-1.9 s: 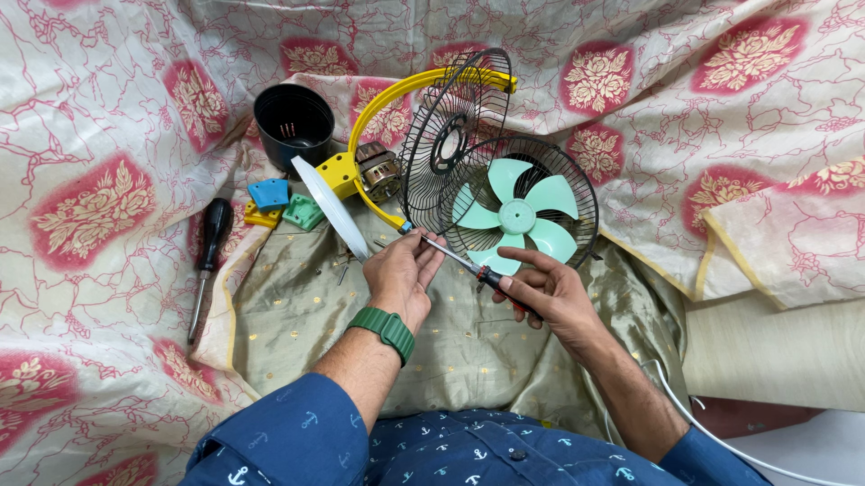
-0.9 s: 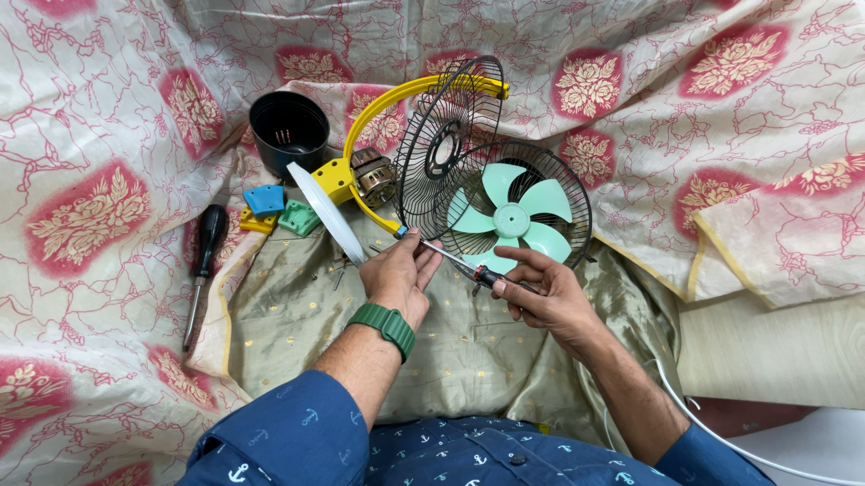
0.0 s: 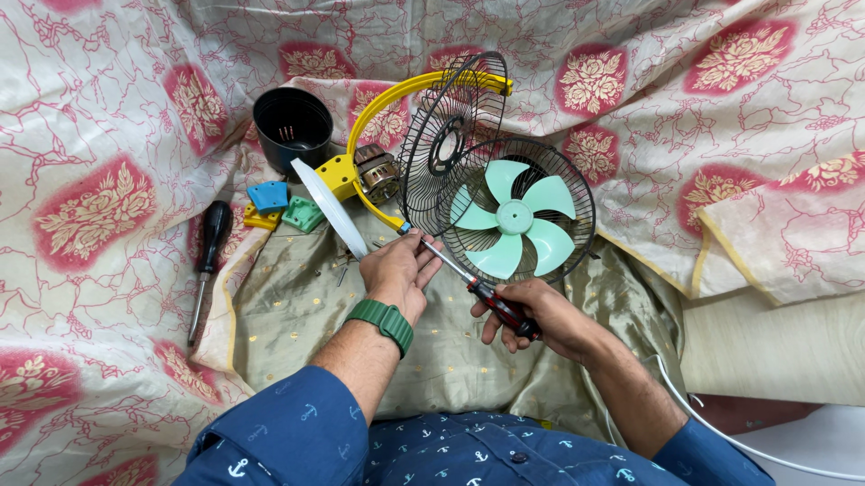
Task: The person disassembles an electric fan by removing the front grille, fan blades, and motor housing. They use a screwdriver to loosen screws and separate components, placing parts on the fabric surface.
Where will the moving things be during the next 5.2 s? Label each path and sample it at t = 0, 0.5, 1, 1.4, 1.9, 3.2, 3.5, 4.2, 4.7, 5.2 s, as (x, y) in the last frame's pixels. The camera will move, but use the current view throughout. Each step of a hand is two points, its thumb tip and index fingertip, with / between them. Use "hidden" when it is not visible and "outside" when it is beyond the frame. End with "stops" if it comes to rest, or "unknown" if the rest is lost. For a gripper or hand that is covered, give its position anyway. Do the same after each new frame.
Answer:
right hand: (497, 283)/(476, 312) (497, 275)/(492, 298) (490, 292)/(486, 290) (501, 277)/(490, 298) (501, 275)/(481, 309) (503, 274)/(486, 292) (497, 289)/(496, 280) (497, 279)/(490, 279) (500, 286)/(492, 259) (501, 276)/(491, 287)

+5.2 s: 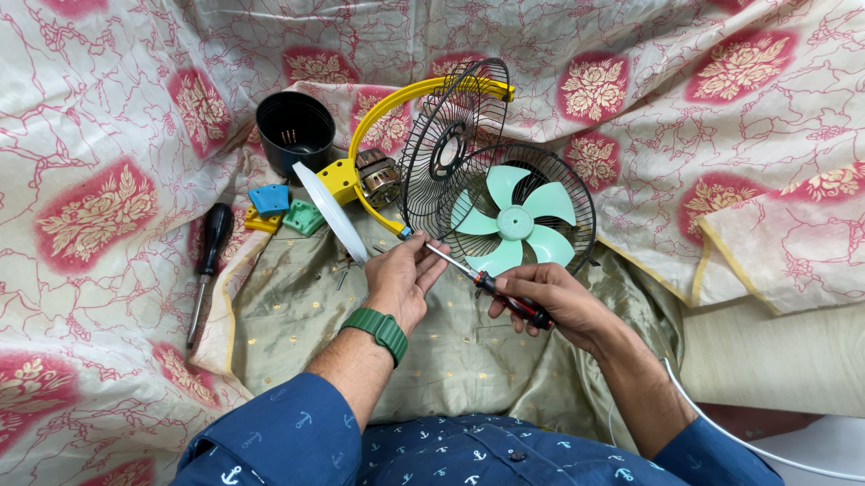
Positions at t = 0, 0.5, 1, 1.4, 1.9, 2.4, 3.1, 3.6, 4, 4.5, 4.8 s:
right hand: (501, 280)/(491, 291) (500, 276)/(480, 295) (506, 269)/(485, 291) (496, 293)/(492, 297) (500, 287)/(487, 291) (507, 271)/(479, 292) (503, 277)/(482, 296) (493, 294)/(490, 286) (501, 294)/(482, 294) (503, 292)/(472, 300) (489, 313)/(480, 290)

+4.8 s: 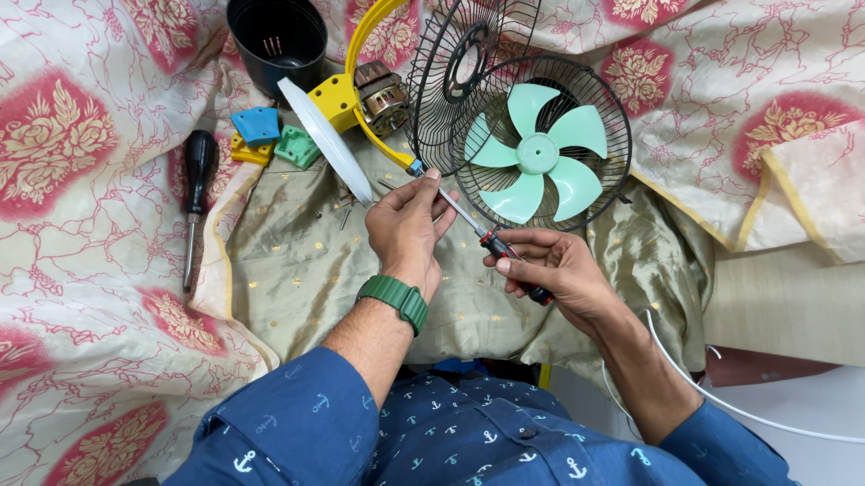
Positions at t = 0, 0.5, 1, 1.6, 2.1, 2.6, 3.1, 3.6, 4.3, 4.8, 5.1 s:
right hand: (504, 265)/(494, 236) (508, 257)/(493, 246) (518, 242)/(490, 254) (511, 222)/(481, 255) (499, 227)/(485, 249) (492, 243)/(483, 236) (500, 247)/(488, 240) (503, 247)/(487, 247) (500, 251)/(490, 251) (500, 240)/(473, 259) (488, 256)/(483, 253)

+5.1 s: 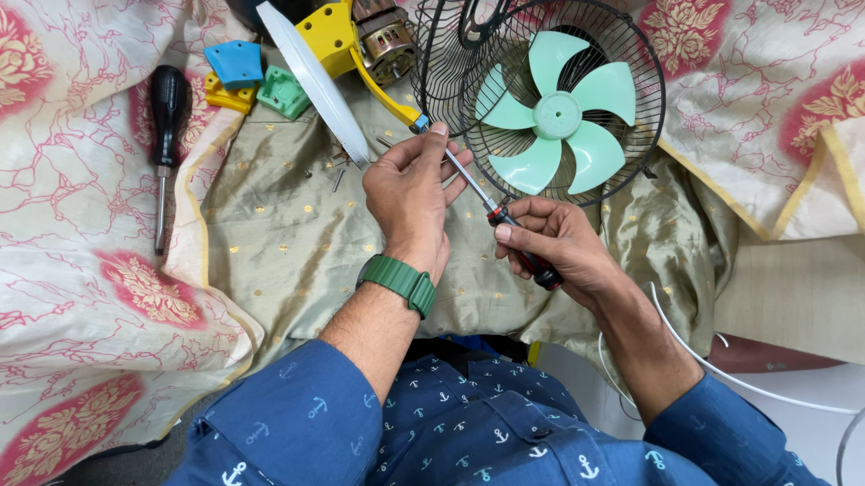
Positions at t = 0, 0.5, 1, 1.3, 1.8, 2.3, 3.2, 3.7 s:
right hand: (502, 228)/(495, 223) (503, 236)/(496, 219) (509, 224)/(484, 223) (506, 229)/(498, 211) (509, 228)/(500, 211) (518, 202)/(481, 221) (527, 209)/(506, 209) (503, 230)/(494, 234)

